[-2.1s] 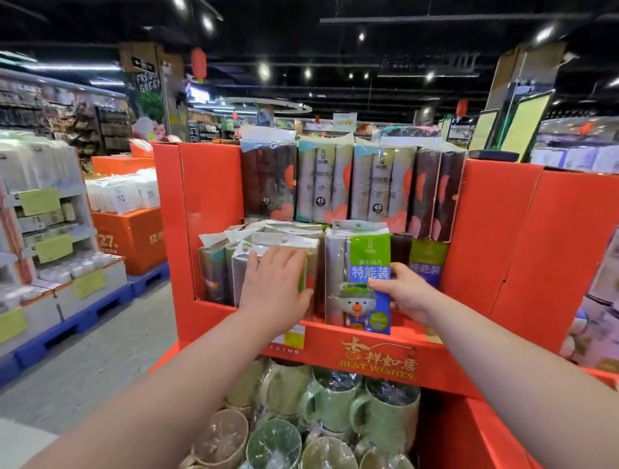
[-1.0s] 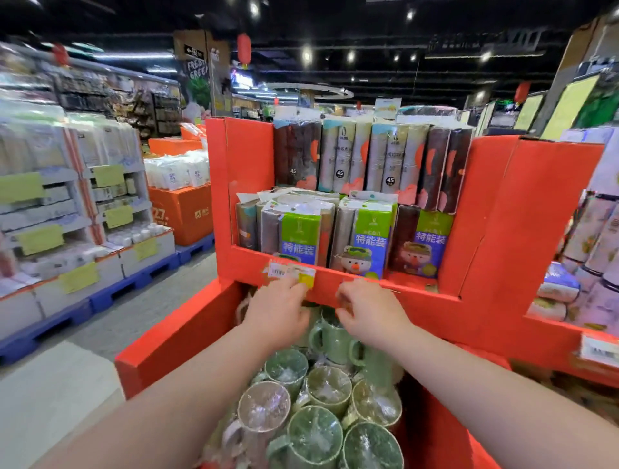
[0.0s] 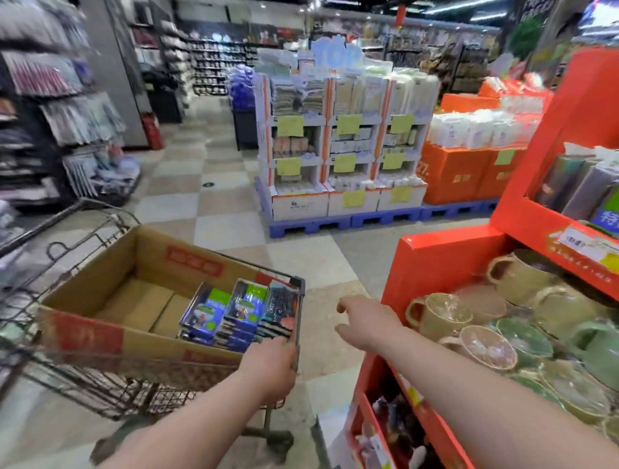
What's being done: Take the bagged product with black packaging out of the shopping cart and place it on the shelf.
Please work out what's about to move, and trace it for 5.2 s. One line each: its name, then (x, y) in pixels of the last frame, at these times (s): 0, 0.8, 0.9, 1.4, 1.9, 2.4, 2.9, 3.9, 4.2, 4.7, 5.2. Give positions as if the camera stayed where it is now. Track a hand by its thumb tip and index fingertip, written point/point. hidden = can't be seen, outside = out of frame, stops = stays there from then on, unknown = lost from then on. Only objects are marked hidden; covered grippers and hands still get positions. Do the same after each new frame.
green and blue pack of black bags: (246, 304) (246, 304) (246, 304) (246, 304) (246, 304) (238, 308) (230, 311) (289, 308) (373, 344) outside outside
green and blue pack of black bags: (205, 311) (205, 311) (205, 311) (205, 311) (205, 311) (204, 313) (200, 315) (256, 288) (331, 306) (543, 332) (604, 250)
left hand: (292, 364)/(291, 350) (162, 305)/(167, 294) (167, 287)/(171, 279) (195, 264)/(197, 258) (201, 298)/(199, 290) (201, 309)/(190, 309) (201, 312)/(193, 309) (250, 283)/(254, 281) (326, 297)/(328, 297) (538, 321)/(539, 320) (588, 239)/(590, 243)
right hand: (338, 321)/(336, 303) (206, 324)/(213, 317) (205, 327)/(213, 321) (225, 298)/(230, 296) (240, 305)/(253, 301) (238, 306)/(254, 309) (227, 314)/(237, 312) (291, 308)/(296, 309) (379, 347)/(381, 346) outside outside

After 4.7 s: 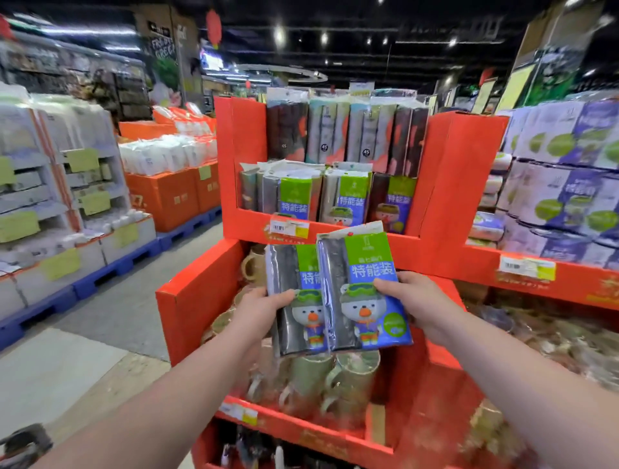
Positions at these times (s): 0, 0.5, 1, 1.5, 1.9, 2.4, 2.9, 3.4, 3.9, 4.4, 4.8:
green and blue pack of black bags: (363, 288) (374, 193) (347, 200) (346, 202) hidden hidden hidden hidden hidden hidden hidden
green and blue pack of black bags: (300, 298) (298, 228) (278, 202) (304, 204) (353, 186) (348, 206) (343, 201) stops
left hand: (295, 294)/(294, 292) (288, 226)/(290, 228) (265, 200)/(269, 198) (291, 201)/(294, 200) (313, 182)/(304, 160) (299, 202)/(299, 172) (298, 201)/(300, 170) (300, 201)/(300, 169) (300, 202)/(301, 170) (297, 202)/(298, 167) (298, 255)/(295, 232)
right hand: (370, 284)/(366, 286) (377, 192)/(381, 193) (351, 207)/(359, 204) (349, 192)/(363, 191) (356, 192)/(359, 187) (343, 218)/(365, 213) (346, 219)/(361, 215) (334, 212)/(360, 207) (331, 220)/(355, 222) (344, 216)/(376, 202) (333, 251)/(338, 236)

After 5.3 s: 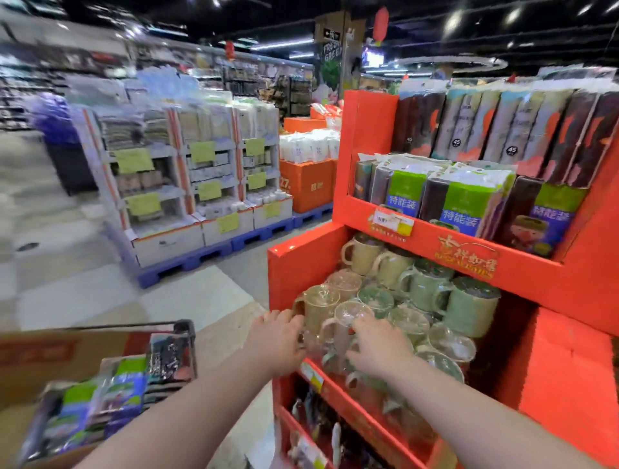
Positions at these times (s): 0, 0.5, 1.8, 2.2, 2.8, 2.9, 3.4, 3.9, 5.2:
green and blue pack of grey bags: (118, 389) (118, 389) (118, 389) (118, 389) (118, 389) (118, 389) (100, 411) (92, 405) (388, 342)
green and blue pack of black bags: (60, 418) (60, 418) (60, 418) (60, 418) (55, 414) (54, 418) (50, 424) (34, 406) (323, 321)
left hand: (308, 343)/(304, 314) (163, 423)/(167, 384) (42, 373)/(47, 352) (59, 353)/(57, 335) (52, 426)/(28, 420) (51, 428)/(26, 425) (60, 419)/(39, 432) (41, 402)/(30, 407) (315, 309)/(321, 306)
right hand: (346, 344)/(349, 320) (247, 440)/(253, 416) (98, 394)/(110, 380) (115, 393)/(119, 389) (101, 410)/(123, 387) (97, 412)/(115, 390) (95, 412)/(118, 406) (92, 399)/(110, 390) (386, 299)/(399, 298)

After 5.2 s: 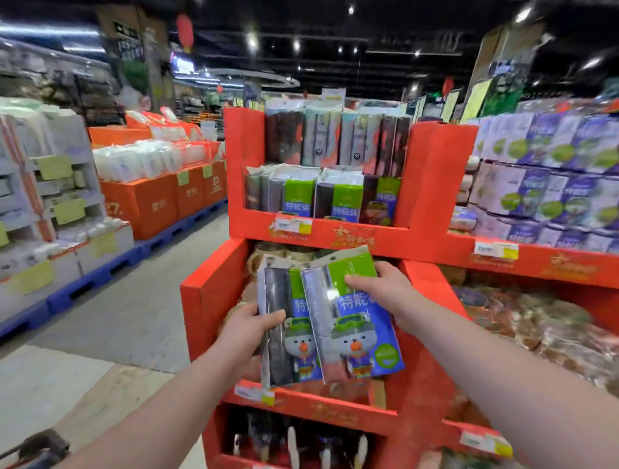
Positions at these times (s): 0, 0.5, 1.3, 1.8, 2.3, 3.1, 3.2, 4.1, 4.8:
green and blue pack of grey bags: (353, 315) (400, 212) (385, 189) (382, 206) (376, 187) hidden hidden hidden hidden
green and blue pack of black bags: (291, 324) (333, 238) (315, 181) (312, 186) (337, 182) (387, 198) (385, 203) (381, 203) (388, 202)
left hand: (283, 315)/(286, 311) (330, 229)/(332, 228) (305, 170)/(309, 169) (303, 175)/(309, 173) (326, 172)/(330, 172) (341, 200)/(338, 177) (341, 199)/(337, 178) (343, 199)/(338, 171) (321, 277)/(310, 256)
right hand: (343, 283)/(349, 279) (396, 191)/(407, 173) (384, 168)/(398, 160) (386, 189)/(391, 178) (363, 120)/(360, 130) (384, 179)/(386, 166) (381, 186)/(383, 173) (385, 192)/(382, 179) (348, 271)/(342, 256)

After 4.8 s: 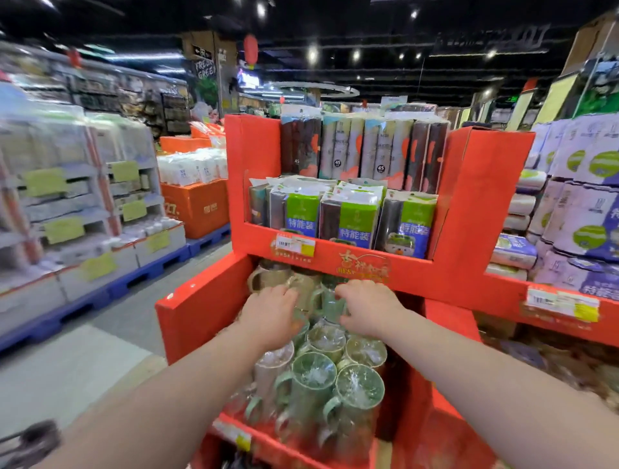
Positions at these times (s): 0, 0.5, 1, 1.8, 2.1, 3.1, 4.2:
left hand: (304, 316)/(298, 288) (214, 431)/(208, 395) outside outside outside outside outside
right hand: (336, 313)/(335, 293) (259, 434)/(257, 408) outside outside outside outside outside

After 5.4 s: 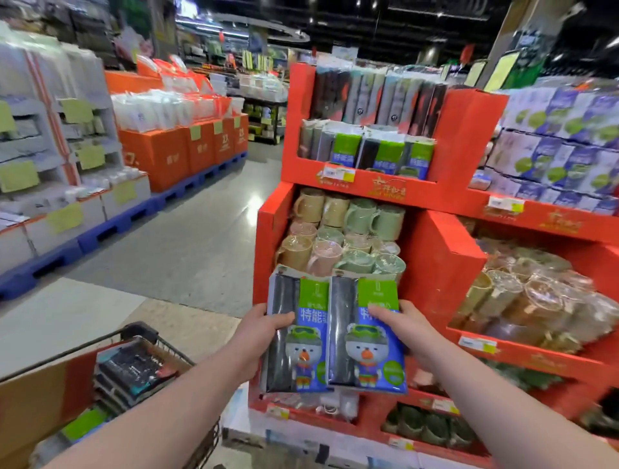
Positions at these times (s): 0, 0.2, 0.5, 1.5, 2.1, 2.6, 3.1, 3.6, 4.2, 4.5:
green and blue pack of black bags: (366, 333) (418, 311) (472, 280) (432, 140) (419, 150) (425, 150) hidden hidden hidden hidden
green and blue pack of black bags: (297, 333) (359, 308) (414, 278) (373, 152) (371, 141) (392, 137) (426, 145) (418, 159) (418, 161) (421, 153)
left hand: (292, 316)/(291, 309) (353, 293)/(350, 284) (408, 264)/(403, 258) (365, 145)/(367, 143) (363, 134)/(365, 132) (383, 132)/(386, 129) (399, 155)/(392, 132) (391, 156)/(389, 136) (392, 156)/(391, 128) (393, 157)/(389, 126)
right hand: (363, 307)/(372, 307) (417, 280)/(422, 287) (471, 249)/(472, 247) (436, 125)/(452, 106) (426, 135)/(433, 126) (411, 97)/(408, 99) (429, 131)/(428, 119) (420, 151)/(422, 137) (425, 151)/(417, 143) (415, 178)/(410, 152)

